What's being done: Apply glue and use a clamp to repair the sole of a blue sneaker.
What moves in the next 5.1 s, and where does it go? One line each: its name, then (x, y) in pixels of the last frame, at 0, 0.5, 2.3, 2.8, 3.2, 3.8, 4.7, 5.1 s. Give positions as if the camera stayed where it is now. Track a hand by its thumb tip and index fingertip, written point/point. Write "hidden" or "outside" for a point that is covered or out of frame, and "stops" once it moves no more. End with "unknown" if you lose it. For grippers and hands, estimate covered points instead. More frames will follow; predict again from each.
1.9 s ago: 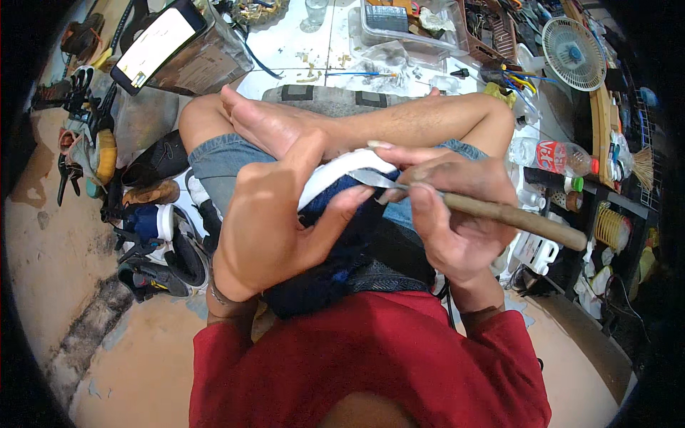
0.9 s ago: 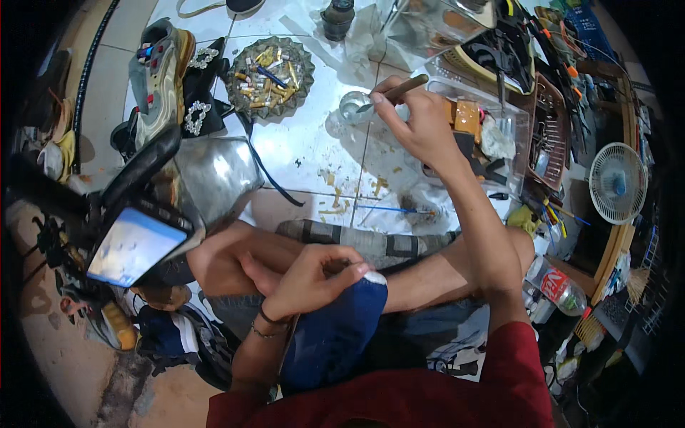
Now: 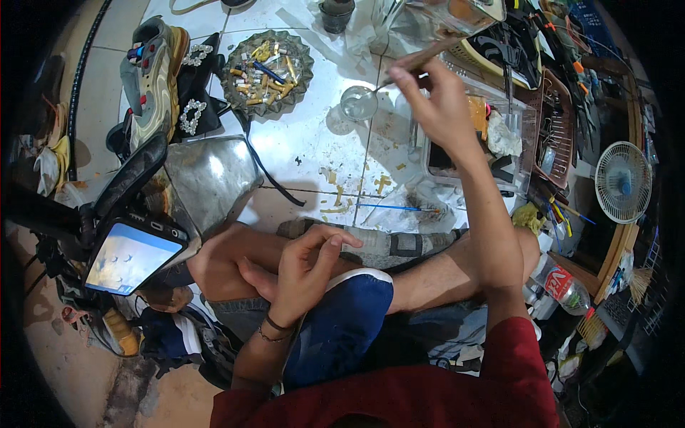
blue sneaker with white sole: (337, 326) (338, 324) (346, 343) stops
wooden-handled glue applicator: (417, 61) (446, 77) (441, 292) (434, 288) (435, 284) (436, 280) (437, 290) (447, 289)
left hand: (337, 237)/(352, 242) (336, 252)/(333, 259) (371, 296)/(367, 279) (374, 296)/(365, 282) (371, 296)/(367, 279) (370, 296)/(366, 278) (371, 296)/(369, 277) (373, 306)/(371, 286)
right hand: (390, 75)/(393, 71) (436, 77)/(427, 70) (405, 284)/(411, 280) (389, 283)/(397, 281) (402, 280)/(408, 279) (399, 277)/(404, 276) (397, 283)/(403, 279) (422, 285)/(425, 282)

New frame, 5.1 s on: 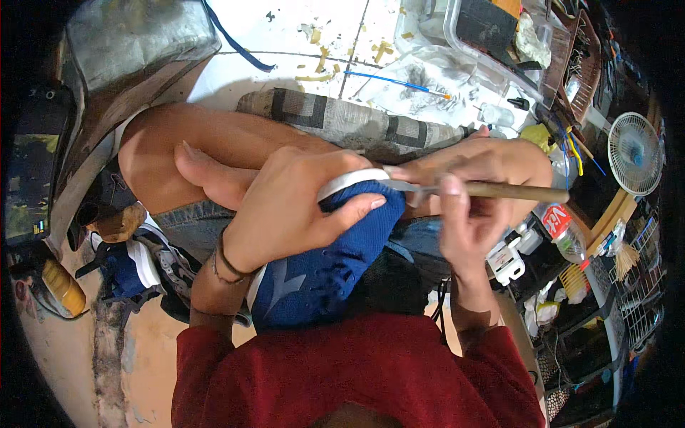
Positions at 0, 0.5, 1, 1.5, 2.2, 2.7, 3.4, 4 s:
blue sneaker with white sole: (321, 257) (320, 296) (337, 361) (442, 384) (320, 245) (314, 239) stops
left hand: (370, 205)/(367, 175) (374, 275)/(363, 250) (127, 376)/(172, 341) outside (194, 199)/(172, 175) (159, 206)/(181, 202) (154, 207)/(177, 201) (154, 201)/(177, 204)
right hand: (443, 179)/(447, 176) (458, 164)/(474, 138) (383, 360)/(400, 325) outside/(529, 403) (487, 120)/(466, 95) unknown

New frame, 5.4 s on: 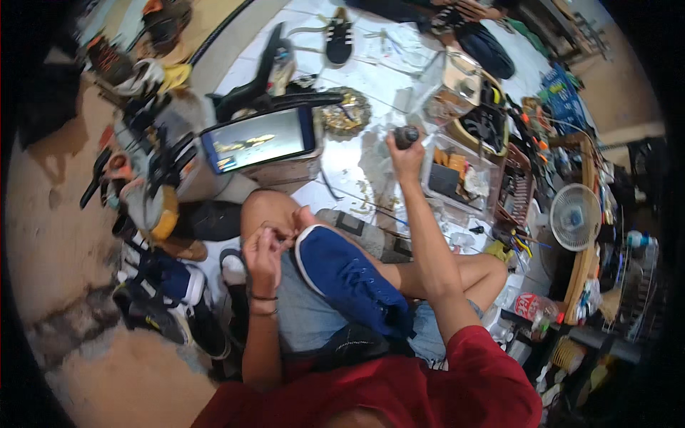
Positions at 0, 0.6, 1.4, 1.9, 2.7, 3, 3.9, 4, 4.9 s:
blue sneaker with white sole: (353, 281) (353, 281) (360, 282) (394, 332) (427, 388) (421, 331) (411, 281) (411, 282) (416, 283)
small dark bottle: (405, 137) (406, 100) (400, 84) stops
left hand: (266, 230)/(274, 245) (272, 228)/(281, 245) (326, 243)/(314, 219) (366, 273)/(354, 250) (440, 335)/(443, 302) (425, 262)/(425, 236) (418, 220)/(415, 208) (418, 219)/(415, 207) (416, 226)/(412, 209)
right hand: (389, 135)/(406, 132) (391, 95)/(409, 93) (361, 215)/(357, 200) (386, 280)/(386, 248) (453, 340)/(456, 303) (432, 262)/(428, 242) (433, 209)/(423, 198) (432, 208)/(422, 198) (424, 223)/(421, 207)

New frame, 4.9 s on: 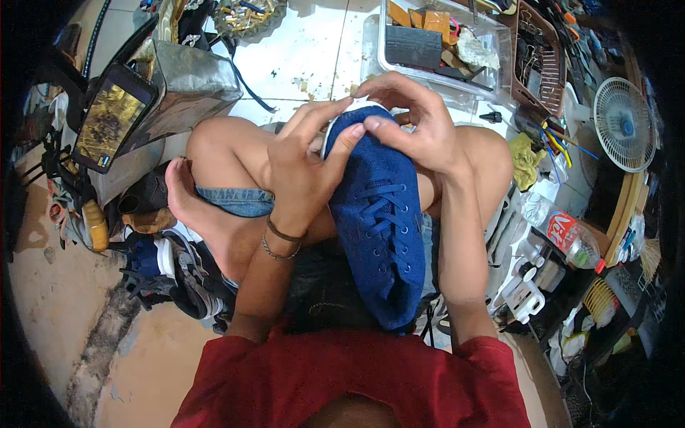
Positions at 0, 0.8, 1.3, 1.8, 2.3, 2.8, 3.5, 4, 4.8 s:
blue sneaker with white sole: (377, 217) (379, 181) (385, 182) (388, 175) (387, 176) (384, 201) (359, 270) (362, 270) (368, 283)
left hand: (359, 128)/(345, 102) (367, 138)/(352, 108) (375, 133)/(366, 109) (371, 129)/(366, 104) (373, 127)/(365, 105) (369, 119)/(358, 100) (249, 243)/(230, 183) (215, 310)/(253, 293) (265, 346)/(269, 307)
right hand: (369, 121)/(361, 95) (374, 121)/(371, 97) (393, 124)/(394, 108) (396, 123)/(401, 99) (394, 118)/(397, 93) (421, 112)/(424, 91) (398, 300)/(399, 283) (394, 252)/(396, 219) (388, 229)/(371, 197)

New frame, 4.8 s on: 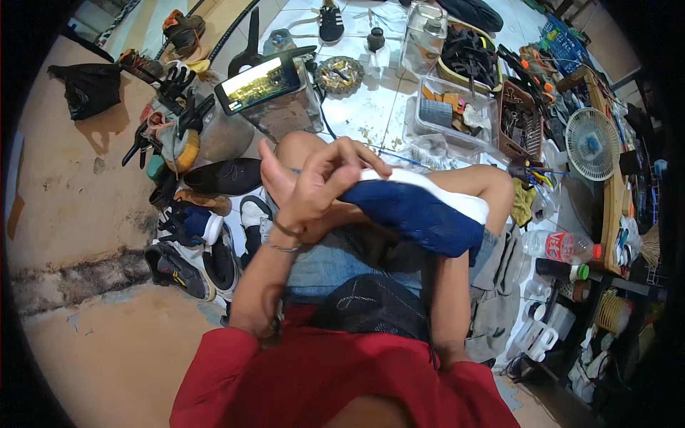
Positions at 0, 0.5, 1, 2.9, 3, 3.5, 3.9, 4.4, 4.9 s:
blue sneaker with white sole: (412, 210) (414, 203) (412, 202) (450, 201) (444, 194) (413, 166) (404, 202) (406, 201) (407, 206)
left hand: (363, 172)/(360, 177) (372, 131)/(386, 143) (389, 127)/(401, 144) (445, 196)/(443, 152) (438, 182)/(422, 129) (394, 102)/(387, 95) (412, 149)/(409, 136) (405, 146)/(402, 130) (411, 130)/(408, 123)
right hand: (422, 201)/(411, 182) (399, 167)/(392, 150) (401, 161)/(394, 142) (432, 199)/(420, 176) (458, 205)/(449, 187) (525, 199)/(517, 194) (470, 81)/(477, 71) (487, 73)/(492, 66) (555, 204)/(562, 167)

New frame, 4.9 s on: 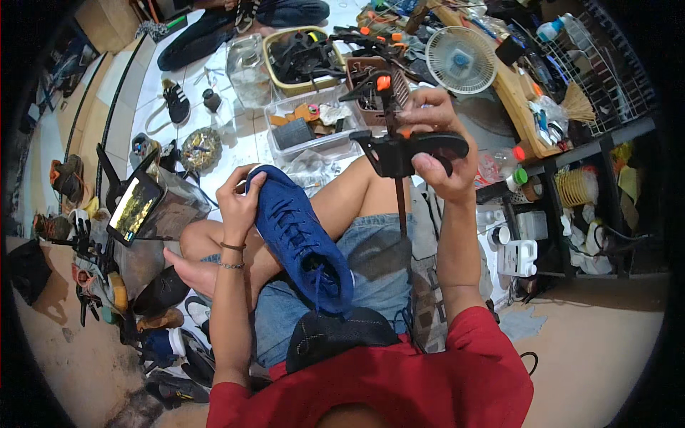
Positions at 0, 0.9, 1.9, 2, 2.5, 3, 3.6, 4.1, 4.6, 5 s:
blue sneaker with white sole: (300, 238) (332, 241) (334, 242) (340, 240) (407, 267) (402, 252) (383, 253) stops
black bar clamp: hidden hidden (326, 47) (336, 36) (458, 144) (420, 147) (394, 175) (395, 162) (355, 158) (362, 153)
left hand: (262, 172)/(258, 166) (300, 190)/(296, 183) (304, 187)/(295, 179) (299, 187)/(290, 182) (371, 195)/(364, 193) (386, 212)/(368, 193) (355, 210)/(342, 193) (345, 171)/(340, 161) (326, 117)/(336, 122) (335, 120)/(343, 122)
right hand: (412, 159)/(399, 117) (297, 52)/(296, 41) (326, 49)/(332, 46) (337, 37)/(338, 36) (485, 151)/(467, 135) (430, 143)/(440, 148) (396, 158)/(402, 138) (395, 146)/(401, 145) (351, 163)/(351, 139) (353, 149)/(352, 134)

